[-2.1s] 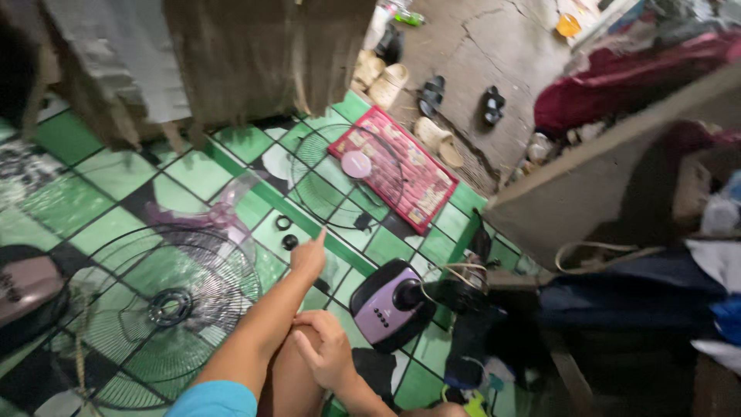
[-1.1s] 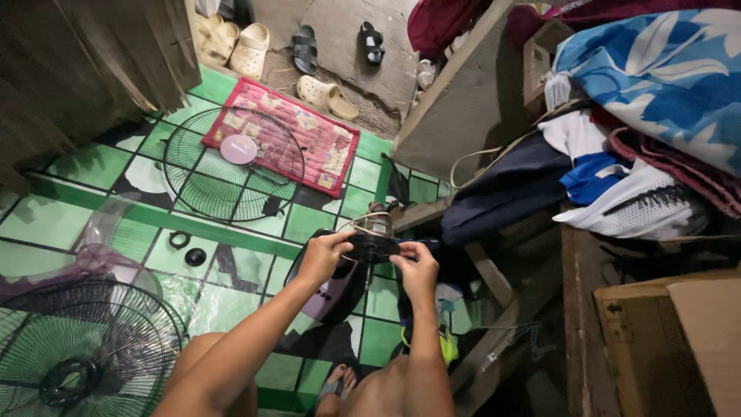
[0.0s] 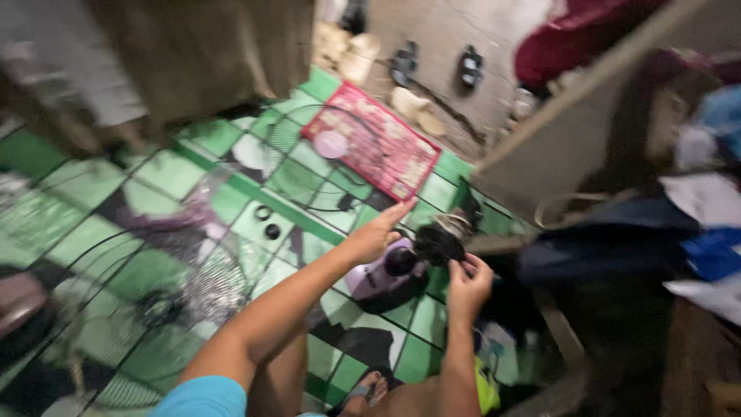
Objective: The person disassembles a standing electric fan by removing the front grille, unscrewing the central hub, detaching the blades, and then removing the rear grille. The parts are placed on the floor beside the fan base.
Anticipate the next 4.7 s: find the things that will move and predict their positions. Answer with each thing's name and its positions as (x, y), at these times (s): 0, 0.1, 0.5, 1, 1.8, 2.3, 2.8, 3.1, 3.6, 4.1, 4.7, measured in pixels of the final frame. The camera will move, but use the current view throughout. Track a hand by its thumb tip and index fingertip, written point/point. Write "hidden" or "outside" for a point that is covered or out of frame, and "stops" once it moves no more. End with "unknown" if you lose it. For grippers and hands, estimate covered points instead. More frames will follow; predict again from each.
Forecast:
black wire rear fan grille: (161, 307) (161, 307) (161, 307) (166, 299) (166, 293) (212, 197) (342, 187) (402, 204) (417, 271) (416, 270) (426, 262)
left hand: (397, 236)/(413, 200) (340, 228)/(352, 191) (118, 337)/(72, 314) (122, 395)/outside (162, 364)/(161, 349) (167, 306)/(169, 281) (180, 212)/(200, 183) (226, 137)/(253, 130) (359, 194)/(369, 185) (384, 201)/(391, 189) (408, 196)/(417, 182)
right hand: (454, 262)/(469, 256) (452, 259)/(476, 251) (379, 258)/(393, 250) (185, 346)/(181, 320) (191, 328)/(193, 315) (292, 249)/(306, 226) (478, 216)/(468, 209) (550, 297)/(508, 275) (494, 345)/(487, 335) (464, 338)/(465, 325) (468, 326)/(469, 315)

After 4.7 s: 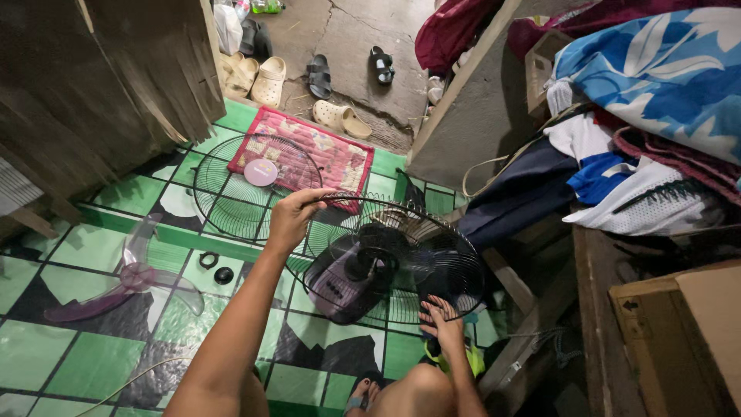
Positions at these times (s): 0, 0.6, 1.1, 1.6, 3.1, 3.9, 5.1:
black wire rear fan grille: (377, 261) (378, 252) (379, 245) (379, 244) (373, 252) (383, 238) (383, 238)
black plastic lock ring: (208, 259) (208, 259) (208, 259) (208, 259) (208, 259) (210, 257) (316, 268)
left hand: (325, 205)/(329, 189) (327, 195)/(332, 179) (320, 200)/(326, 181) (312, 202)/(313, 175) (364, 291)/(366, 254) (208, 260)/(218, 247) (334, 270)/(319, 252)
right hand: (433, 306)/(431, 296) (432, 296)/(431, 285) (438, 292)/(437, 283) (438, 293)/(445, 283) (366, 286)/(385, 249) (377, 289)/(390, 272) (391, 273)/(384, 270)

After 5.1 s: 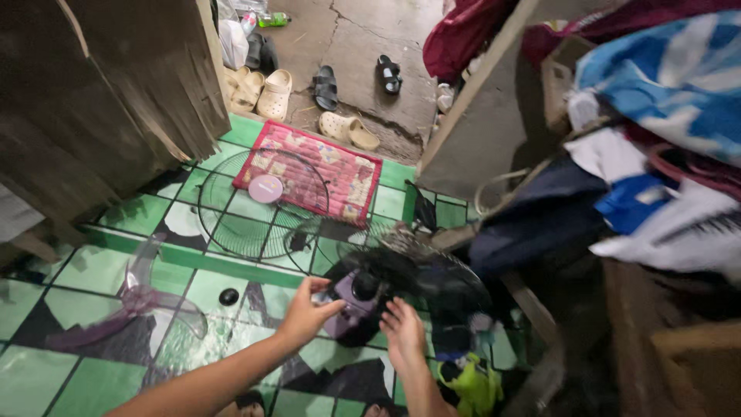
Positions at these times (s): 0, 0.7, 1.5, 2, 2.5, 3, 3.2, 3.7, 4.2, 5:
black plastic lock ring: (323, 297) (380, 282) (378, 280) (379, 277) (382, 276) stops
left hand: (341, 303)/(325, 283) (397, 288)/(369, 280) (399, 282)/(370, 280) (379, 292)/(371, 277) (378, 291)/(371, 277) (385, 299)/(376, 275) (385, 298)/(375, 282) (386, 296)/(378, 276) (387, 299)/(378, 275) (392, 301)/(380, 276)
right hand: (403, 303)/(395, 299) (404, 296)/(395, 294) (392, 291)/(392, 285) (389, 279)/(385, 288) (399, 282)/(385, 284) (393, 281)/(386, 288) (391, 281)/(387, 290) (387, 282)/(401, 287) (380, 283)/(405, 284) (400, 281)/(390, 287)

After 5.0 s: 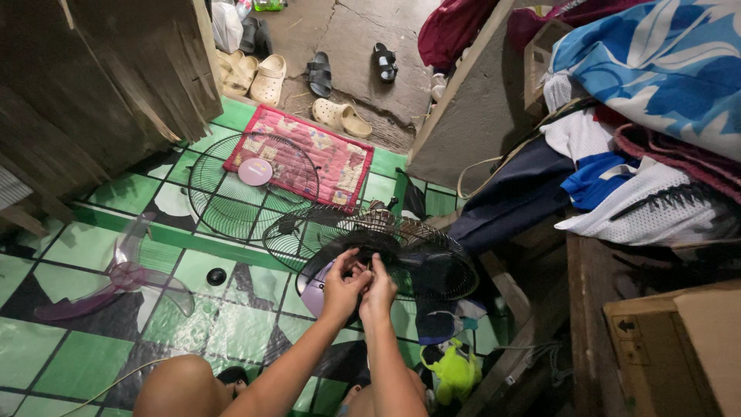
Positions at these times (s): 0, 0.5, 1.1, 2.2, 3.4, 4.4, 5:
black wire rear fan grille: (369, 247) (372, 246) (370, 247) (369, 246) (371, 252) (384, 266) (385, 267)
black plastic lock ring: (364, 257) (365, 258) (367, 258) (366, 258) (357, 267) (385, 282) (384, 279)
left hand: (369, 275)/(358, 251) (369, 274)/(356, 253) (369, 277)/(357, 253) (368, 276)/(356, 253) (367, 276)/(349, 258) (391, 298)/(389, 295) (387, 291)/(389, 296)
right hand: (379, 257)/(370, 264) (375, 258)/(364, 269) (387, 260)/(356, 266) (385, 259)/(357, 267) (367, 258)/(378, 273) (377, 284)/(394, 281) (372, 276)/(390, 277)

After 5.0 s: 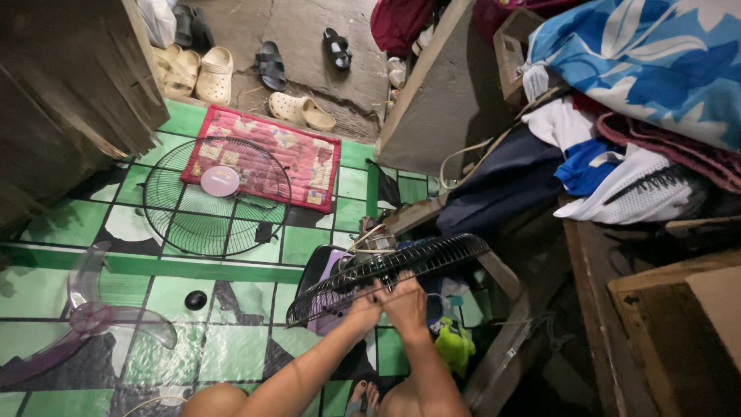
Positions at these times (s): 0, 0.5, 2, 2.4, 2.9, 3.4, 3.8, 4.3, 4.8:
left hand: (387, 292)/(389, 297) (397, 302)/(393, 297) (397, 304)/(383, 291) (389, 303)/(376, 284) (387, 304)/(375, 280) (391, 303)/(377, 288) (384, 300)/(384, 290) (374, 281)/(383, 289) (372, 283)/(378, 291)
right hand: (376, 283)/(393, 281) (397, 273)/(395, 269) (391, 279)/(391, 280) (377, 281)/(393, 273) (376, 283)/(394, 270) (383, 280)/(395, 278) (390, 283)/(390, 283) (390, 279)/(396, 279) (380, 277)/(396, 276)

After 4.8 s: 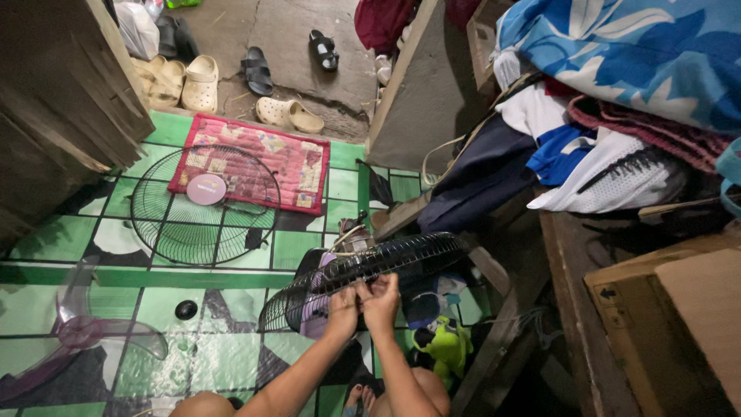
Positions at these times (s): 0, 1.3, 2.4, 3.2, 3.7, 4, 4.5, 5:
left hand: (353, 286)/(360, 293) (334, 289)/(350, 291) (345, 281)/(354, 283) (347, 280)/(355, 288) (344, 280)/(354, 278) (347, 281)/(352, 286) (349, 279)/(355, 282) (346, 278)/(347, 286)

